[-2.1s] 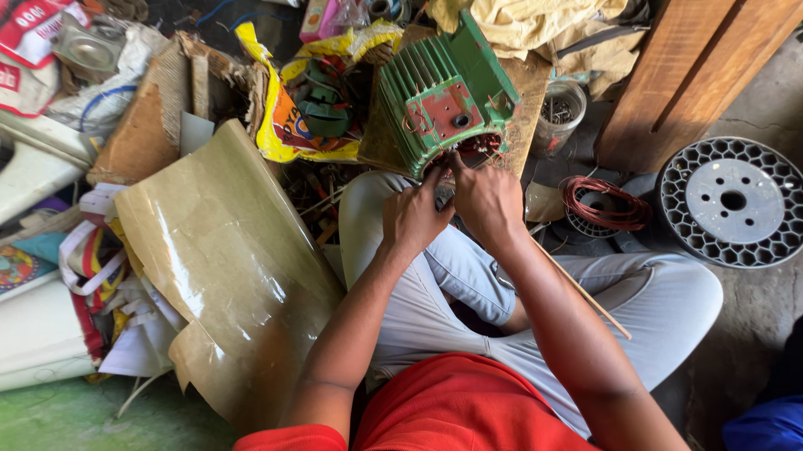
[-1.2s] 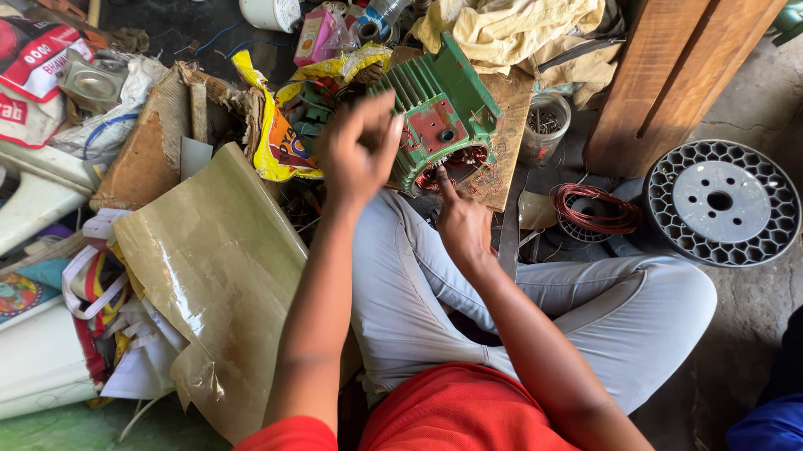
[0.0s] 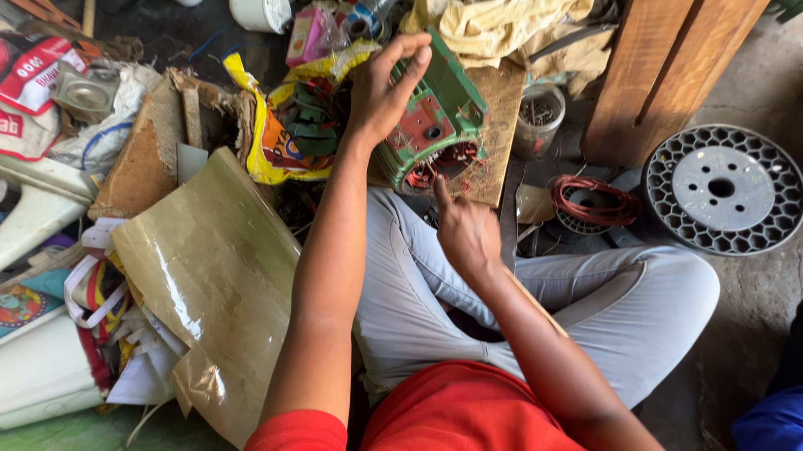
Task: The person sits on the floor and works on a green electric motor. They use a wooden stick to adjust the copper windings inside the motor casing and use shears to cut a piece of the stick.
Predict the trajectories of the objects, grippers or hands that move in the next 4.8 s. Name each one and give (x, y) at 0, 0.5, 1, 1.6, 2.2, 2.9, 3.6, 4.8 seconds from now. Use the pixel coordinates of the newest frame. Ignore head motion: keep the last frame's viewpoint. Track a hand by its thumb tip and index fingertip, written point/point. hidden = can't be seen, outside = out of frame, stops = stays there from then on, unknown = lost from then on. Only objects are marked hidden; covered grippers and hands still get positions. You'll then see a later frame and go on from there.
green electric motor: (427, 113) (423, 117) (411, 122) (414, 118) (418, 116) (422, 119) stops
long thin wooden stick: (504, 267) (502, 265) (495, 262) (506, 266) (490, 256) (492, 255) (480, 257) (484, 258)
left hand: (427, 53)/(428, 37) (390, 43)/(391, 26) (368, 79)/(370, 90) (379, 84)/(381, 95) (381, 84)/(390, 85) (378, 97)/(385, 99) (379, 102)/(387, 103) (384, 80)/(388, 98)

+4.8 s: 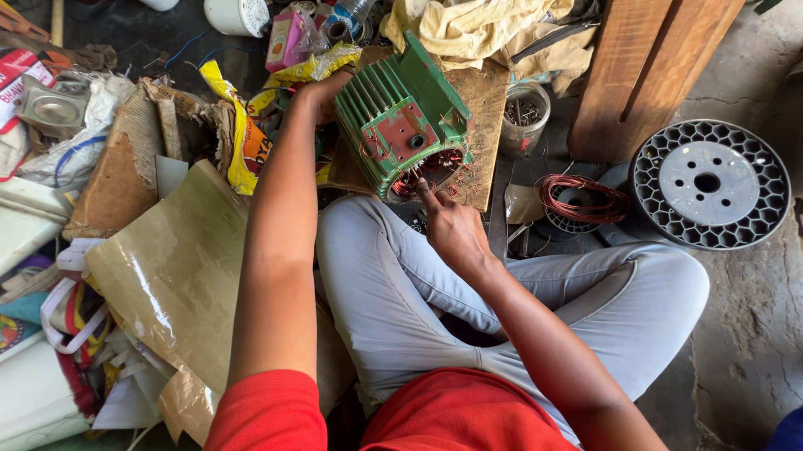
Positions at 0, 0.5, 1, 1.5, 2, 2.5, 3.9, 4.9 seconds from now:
green electric motor: (401, 121) (405, 120) (401, 120) (399, 115) (388, 124) (394, 143) (392, 129) (388, 128)
long thin wooden stick: (474, 259) (478, 257) (490, 271) (502, 284) (545, 299) (537, 262) (466, 184) (477, 202)
left hand: (365, 79)/(371, 97) (365, 70)/(373, 90) (358, 73)/(361, 93) (359, 89)/(367, 89) (404, 206)/(397, 192) (391, 202)/(298, 189) (384, 158)/(364, 152) (385, 138)/(361, 152)
right hand: (438, 217)/(421, 177) (450, 238)/(444, 209) (461, 239)/(458, 212) (472, 257)/(469, 224) (530, 272)/(529, 239) (508, 232)/(498, 201) (429, 171)/(435, 167) (434, 182)/(439, 174)

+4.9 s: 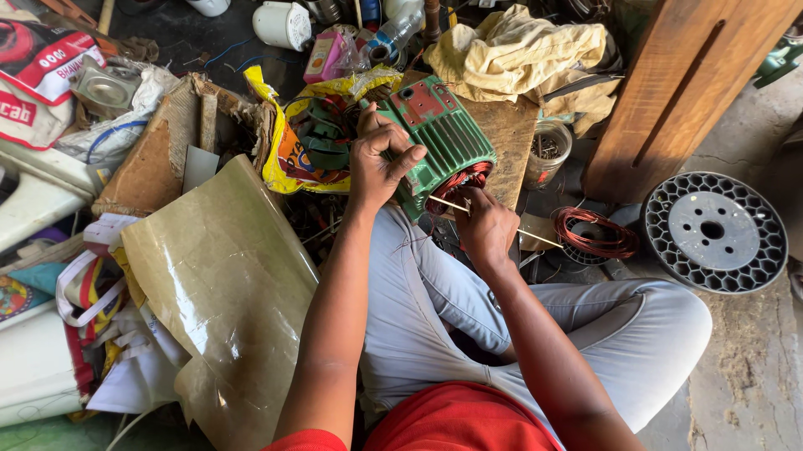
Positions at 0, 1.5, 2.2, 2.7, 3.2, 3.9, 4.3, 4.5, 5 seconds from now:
long thin wooden stick: (496, 222) (493, 216) (493, 215) (491, 213) (489, 212) (520, 265) (529, 300) stops
short flat wooden sliver: hidden hidden hidden hidden hidden (468, 225) (480, 248) (479, 253) (475, 258)
left hand: (427, 150)/(400, 162) (428, 151)/(402, 161) (427, 152)/(400, 163) (425, 154)/(400, 165) (399, 211)/(395, 205) (472, 256)/(477, 244) (487, 267)/(488, 256) (483, 269)/(485, 256) (483, 275)/(483, 265)
right hand: (457, 199)/(462, 192) (453, 201)/(460, 194) (457, 198)/(457, 193) (455, 199)/(459, 193) (453, 197)/(458, 191) (486, 250)/(491, 242) (492, 281)/(500, 271) (490, 280)/(498, 266) (489, 281)/(496, 275)

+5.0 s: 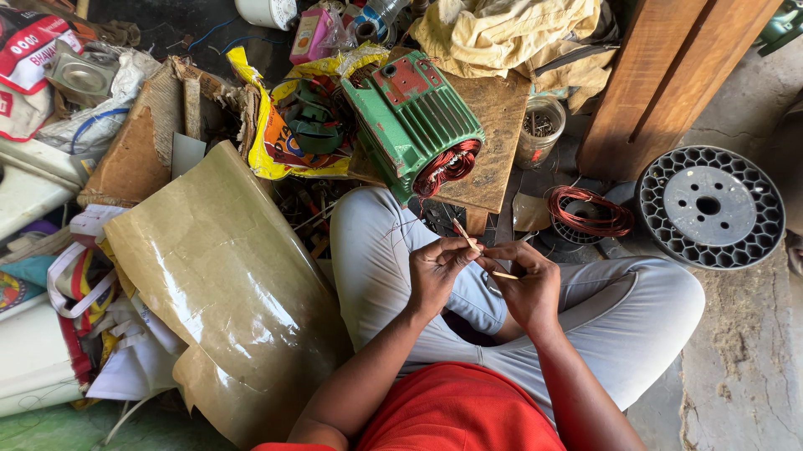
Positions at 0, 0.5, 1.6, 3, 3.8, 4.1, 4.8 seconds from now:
long thin wooden stick: (522, 279) (525, 274) (522, 302) (519, 269) (496, 199) (496, 197) (490, 196)
short flat wooden sliver: (465, 237) (464, 244) (471, 261) (467, 236) hidden hidden hidden
left hand: (474, 254)/(473, 244) (474, 263)/(470, 256) (439, 225)/(413, 220) (466, 244)/(451, 216) (395, 194)/(391, 183) (393, 200)/(388, 189) (392, 202)/(387, 191)
right hand: (479, 260)/(487, 253) (481, 267)/(486, 257) (487, 286)/(487, 287) (472, 251)/(476, 233) (454, 181)/(458, 172) (452, 178)/(456, 169) (446, 181)/(452, 171)

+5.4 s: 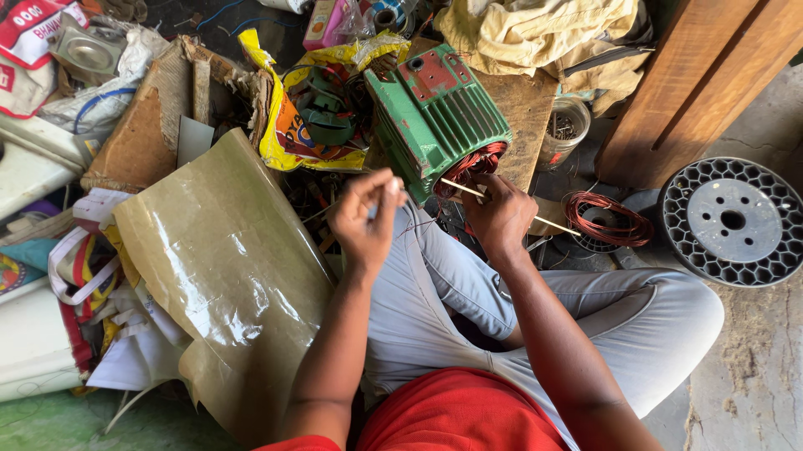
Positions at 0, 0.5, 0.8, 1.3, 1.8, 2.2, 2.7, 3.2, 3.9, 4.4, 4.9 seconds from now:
left hand: (394, 184)/(387, 171) (481, 60)/(480, 47) (476, 63)/(474, 53) (475, 66)/(473, 57) (477, 65)/(475, 54) (478, 65)/(474, 55) (478, 67)/(475, 58) stops

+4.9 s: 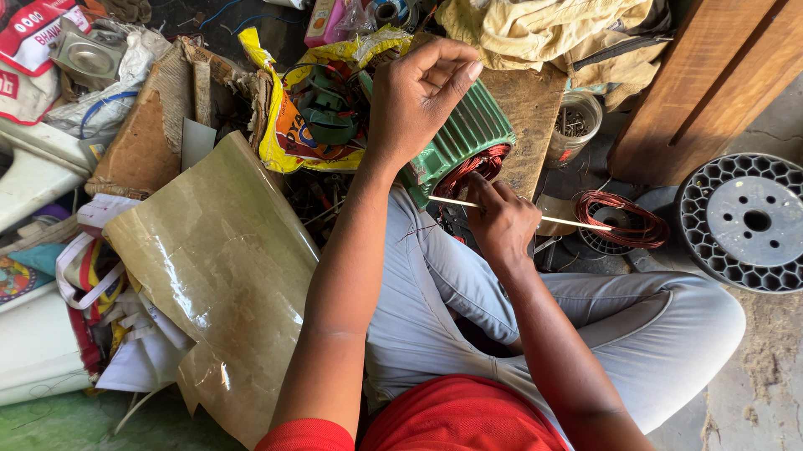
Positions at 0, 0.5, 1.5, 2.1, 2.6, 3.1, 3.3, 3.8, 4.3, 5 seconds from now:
long thin wooden stick: (519, 213) (532, 215) (526, 215) (526, 215) (522, 216) (517, 216) (515, 211) (516, 216) (521, 218) (561, 272)
right hand: (474, 191)/(473, 174) (474, 194)/(471, 178) (474, 194)/(470, 179) (472, 193)/(470, 175) (474, 194)/(468, 178) (475, 191)/(475, 182) (474, 188)/(473, 182) (474, 190)/(475, 183) (466, 195)/(483, 184) (516, 233)/(489, 186)

